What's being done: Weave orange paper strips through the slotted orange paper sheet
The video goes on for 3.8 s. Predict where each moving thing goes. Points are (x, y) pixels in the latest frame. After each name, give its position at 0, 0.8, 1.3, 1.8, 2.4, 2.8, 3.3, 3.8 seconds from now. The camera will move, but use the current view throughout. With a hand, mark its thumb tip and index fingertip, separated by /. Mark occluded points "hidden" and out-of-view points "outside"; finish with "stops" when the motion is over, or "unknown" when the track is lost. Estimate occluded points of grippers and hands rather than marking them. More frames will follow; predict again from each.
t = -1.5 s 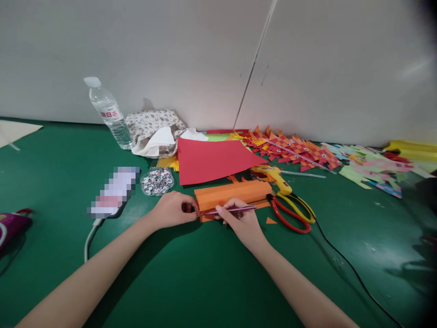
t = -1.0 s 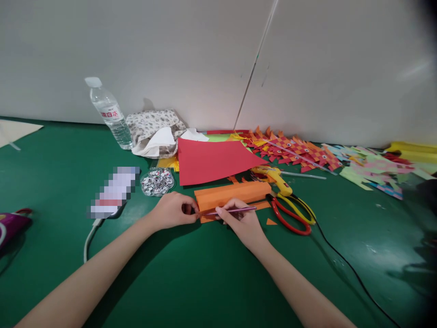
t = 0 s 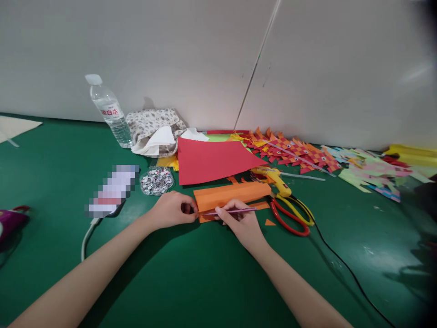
pleated orange paper sheet: (231, 195) (231, 195) (232, 194) (232, 192) (216, 174) (220, 177) (237, 199) (227, 201)
purple craft knife: (231, 211) (230, 212) (231, 213) (232, 216) (247, 211) (276, 207) (256, 211) (238, 217)
orange paper strip: (233, 214) (233, 214) (233, 214) (233, 214) (234, 214) (227, 186) (232, 186) hidden
left hand: (195, 215)/(194, 215) (195, 214)/(195, 214) (195, 210)/(193, 211) (198, 203)/(194, 204) (184, 176)/(176, 178) (184, 179)/(176, 180) (204, 209)/(211, 200) (206, 215)/(212, 203)
right hand: (217, 208)/(223, 215) (216, 210)/(222, 218) (216, 211)/(222, 219) (216, 214)/(222, 220) (235, 203)/(229, 203) (248, 201)/(259, 195) (241, 211)/(239, 221) (233, 221)/(224, 228)

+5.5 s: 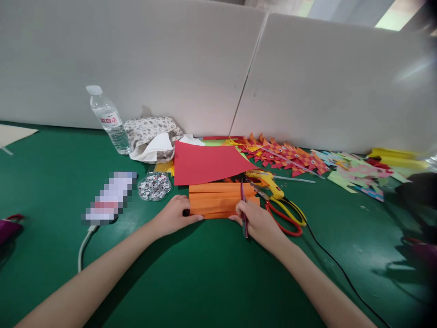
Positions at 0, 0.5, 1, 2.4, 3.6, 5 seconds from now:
purple craft knife: (244, 209) (267, 216) (273, 215) (231, 210) (237, 215) (293, 202)
right hand: (232, 215)/(241, 218) (261, 220)/(262, 222) (259, 201)/(250, 212) (215, 211)/(220, 215) (222, 213)/(226, 217) (274, 202)/(280, 205)

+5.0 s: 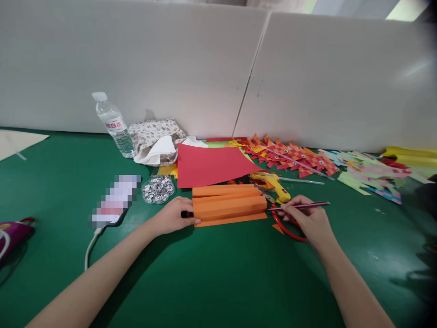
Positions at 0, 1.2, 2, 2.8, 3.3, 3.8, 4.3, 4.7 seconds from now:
purple craft knife: (300, 206) (228, 221) (275, 218) (328, 223) (233, 225) (251, 220) (303, 220) (326, 226)
right hand: (280, 206)/(286, 209) (214, 219)/(218, 225) (257, 217)/(261, 221) (297, 215)/(301, 219) (219, 223)/(221, 227) (237, 219)/(241, 223) (283, 218)/(285, 222) (302, 217)/(305, 221)

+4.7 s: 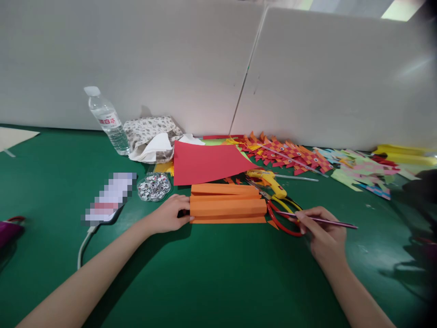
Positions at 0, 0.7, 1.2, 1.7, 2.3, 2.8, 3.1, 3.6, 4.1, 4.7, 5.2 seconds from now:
purple craft knife: (320, 220) (222, 222) (250, 217) (293, 214) (282, 226) (225, 219) (247, 214) (279, 213) (304, 213) (259, 224) (228, 217)
right hand: (296, 212)/(300, 216) (208, 218)/(212, 224) (235, 214)/(239, 220) (273, 210)/(277, 215) (261, 219)/(263, 223) (213, 218)/(216, 222) (232, 213)/(237, 218) (261, 212)/(265, 217) (284, 211)/(287, 215) (240, 220)/(242, 224) (215, 215)/(218, 221)

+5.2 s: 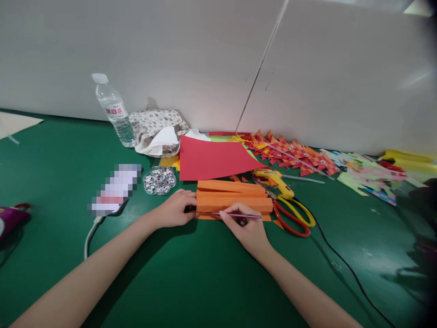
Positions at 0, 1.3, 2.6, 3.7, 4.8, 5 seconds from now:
purple craft knife: (237, 215) (304, 214) (315, 215) (235, 219) (248, 217) (259, 215)
right hand: (223, 212)/(226, 218) (285, 210)/(287, 214) (294, 211)/(298, 214) (222, 216)/(223, 223) (234, 213)/(236, 220) (245, 211)/(247, 218)

